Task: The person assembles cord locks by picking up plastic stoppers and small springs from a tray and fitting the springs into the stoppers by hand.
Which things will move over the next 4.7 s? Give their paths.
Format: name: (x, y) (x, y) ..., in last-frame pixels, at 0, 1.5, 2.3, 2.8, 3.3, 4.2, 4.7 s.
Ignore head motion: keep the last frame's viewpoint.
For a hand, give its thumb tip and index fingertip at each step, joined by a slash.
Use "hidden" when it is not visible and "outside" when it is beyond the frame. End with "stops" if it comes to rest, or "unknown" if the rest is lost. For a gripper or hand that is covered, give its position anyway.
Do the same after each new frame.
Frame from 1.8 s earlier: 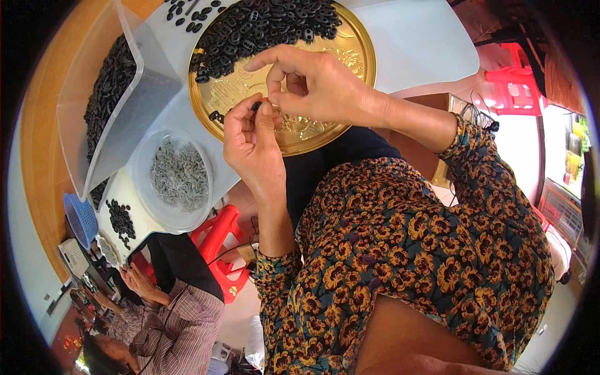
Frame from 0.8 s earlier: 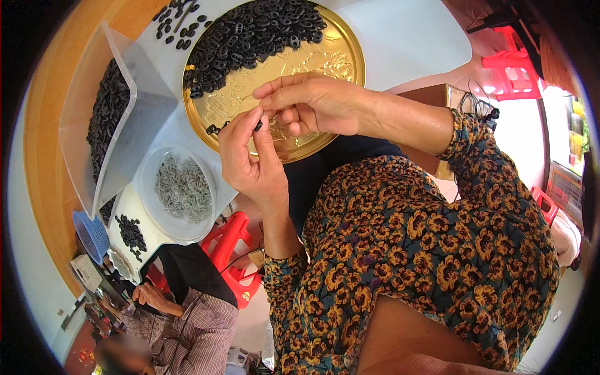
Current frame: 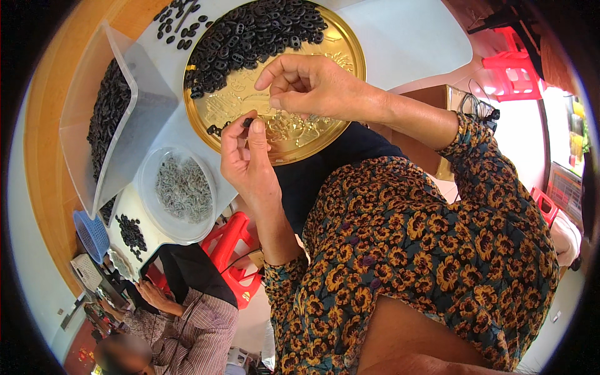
small black plastic cord lock plunger: (247, 123) (275, 125) (257, 114) (257, 107) (256, 108) (252, 110) (249, 113)
left hand: (258, 123)/(253, 116) (281, 122)/(293, 124) (254, 124)/(253, 115) (255, 117)/(251, 108) (254, 117)/(251, 108) (257, 116)/(254, 111) (247, 120)/(248, 113)
right hand: (277, 101)/(261, 87) (274, 114)/(273, 107) (271, 103)/(263, 99) (267, 97)/(260, 90) (264, 96)/(257, 90) (261, 103)/(247, 97) (262, 104)/(253, 99)

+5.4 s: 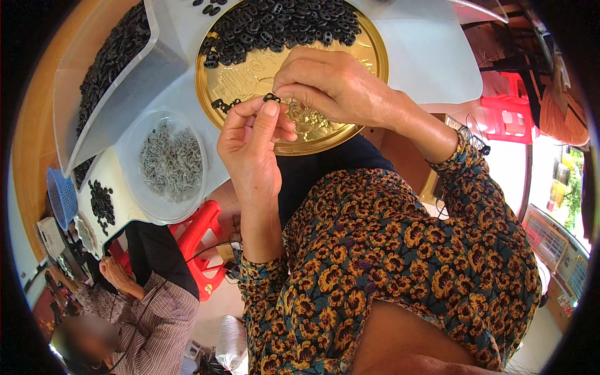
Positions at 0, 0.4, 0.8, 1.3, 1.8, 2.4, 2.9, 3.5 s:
small black plastic cord lock plunger: (271, 97) (272, 97) (270, 111) (259, 125) (253, 117) (250, 103) (254, 99) (269, 96)
black oval cord lock housing: hidden hidden hidden hidden hidden (270, 74) (272, 74) (283, 67)
left hand: (269, 105)/(266, 98) (275, 105)/(271, 100) (268, 119)/(269, 112) (259, 132)/(254, 122) (253, 122)/(251, 113) (246, 110)/(243, 97) (250, 105)/(247, 94) (263, 103)/(261, 94)
right hand: (287, 93)/(284, 84) (285, 96)/(287, 89) (284, 104)/(285, 100) (256, 44)/(254, 35) (254, 40)/(251, 31) (286, 64)/(275, 73) (287, 70)/(279, 77) (296, 70)/(283, 61)

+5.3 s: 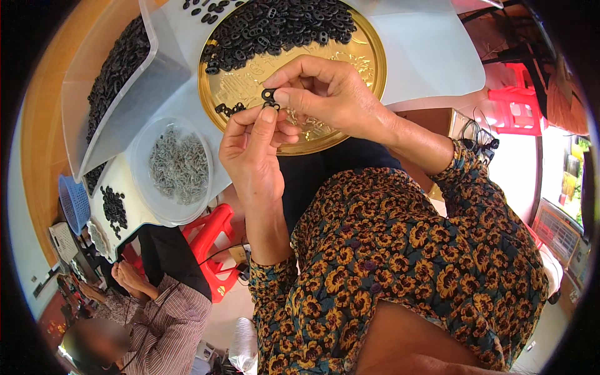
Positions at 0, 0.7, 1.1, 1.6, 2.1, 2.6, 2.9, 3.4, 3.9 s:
small black plastic cord lock plunger: (271, 106) (271, 106) (267, 120) (256, 124) hidden hidden hidden hidden hidden
black oval cord lock housing: (269, 95) (268, 95) (264, 112) (255, 121) hidden hidden hidden hidden hidden
small black plastic cord lock plunger: hidden hidden hidden hidden hidden hidden hidden (254, 77) (254, 92)
left hand: (264, 111)/(266, 108) (268, 116)/(265, 102) (263, 125)/(269, 98) (259, 126)/(259, 110) (259, 130)/(246, 113) (260, 129)/(259, 117) (263, 128)/(262, 116) (263, 129)/(264, 117) (251, 124)/(248, 113)
right hand: (282, 96)/(273, 89) (282, 95)/(272, 89) (280, 104)/(262, 83) (273, 115)/(256, 92) unknown

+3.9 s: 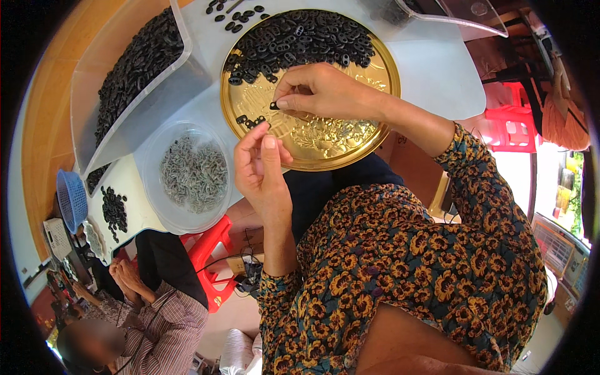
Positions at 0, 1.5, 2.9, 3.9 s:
small black plastic cord lock plunger: (275, 106) hidden (271, 184) (279, 176)
left hand: (273, 136)/(270, 126) (273, 123)/(276, 113) (271, 189)/(267, 181) (278, 180)/(276, 171)
right hand: (284, 105)/(284, 102) (288, 116)/(285, 110) (308, 164)/(307, 157) (306, 164)/(300, 159)

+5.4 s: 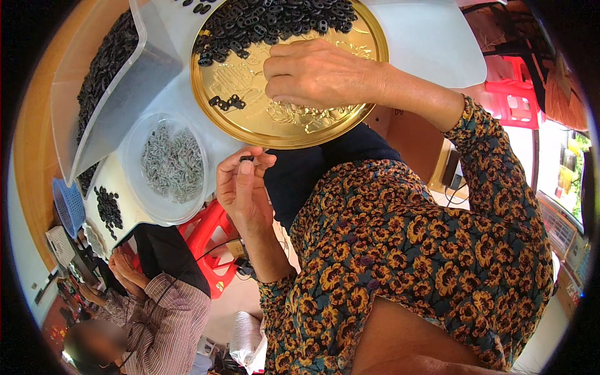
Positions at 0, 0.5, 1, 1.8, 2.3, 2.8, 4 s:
small black plastic cord lock plunger: (247, 158) (247, 160) (245, 138) (250, 144) (254, 110) (271, 102) (260, 145)
left hand: (245, 165)/(243, 154) (245, 167)/(244, 156) (241, 143)/(242, 130) (246, 149)/(247, 138) (249, 117)/(251, 105) (264, 108)/(267, 96) (256, 151)/(258, 141)
right hand: (283, 95)/(287, 87) (278, 119)/(283, 112) (276, 64)/(279, 55) (250, 85)/(256, 75) (275, 90)/(267, 84) (281, 97)/(271, 93) (268, 76)/(266, 70)

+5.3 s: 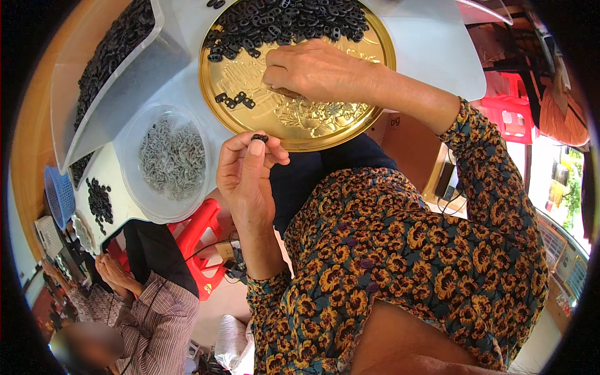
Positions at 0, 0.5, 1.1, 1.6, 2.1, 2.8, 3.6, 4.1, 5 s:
small black plastic cord lock plunger: (260, 138) (260, 132) (259, 124) (264, 103) (262, 95) (273, 92) (275, 92) (274, 94) (279, 89)
tiny metal spring: hidden hidden hidden (279, 103) (272, 87) (290, 75) (286, 86) (289, 83) (281, 83)
right hand: (284, 83)/(286, 75) (293, 88)/(286, 78) (283, 81)/(287, 72) (292, 95)/(280, 89) (286, 85)/(283, 77) (297, 70)/(295, 63) (294, 86)/(282, 76) (297, 83)/(290, 83) (289, 79)/(290, 77)

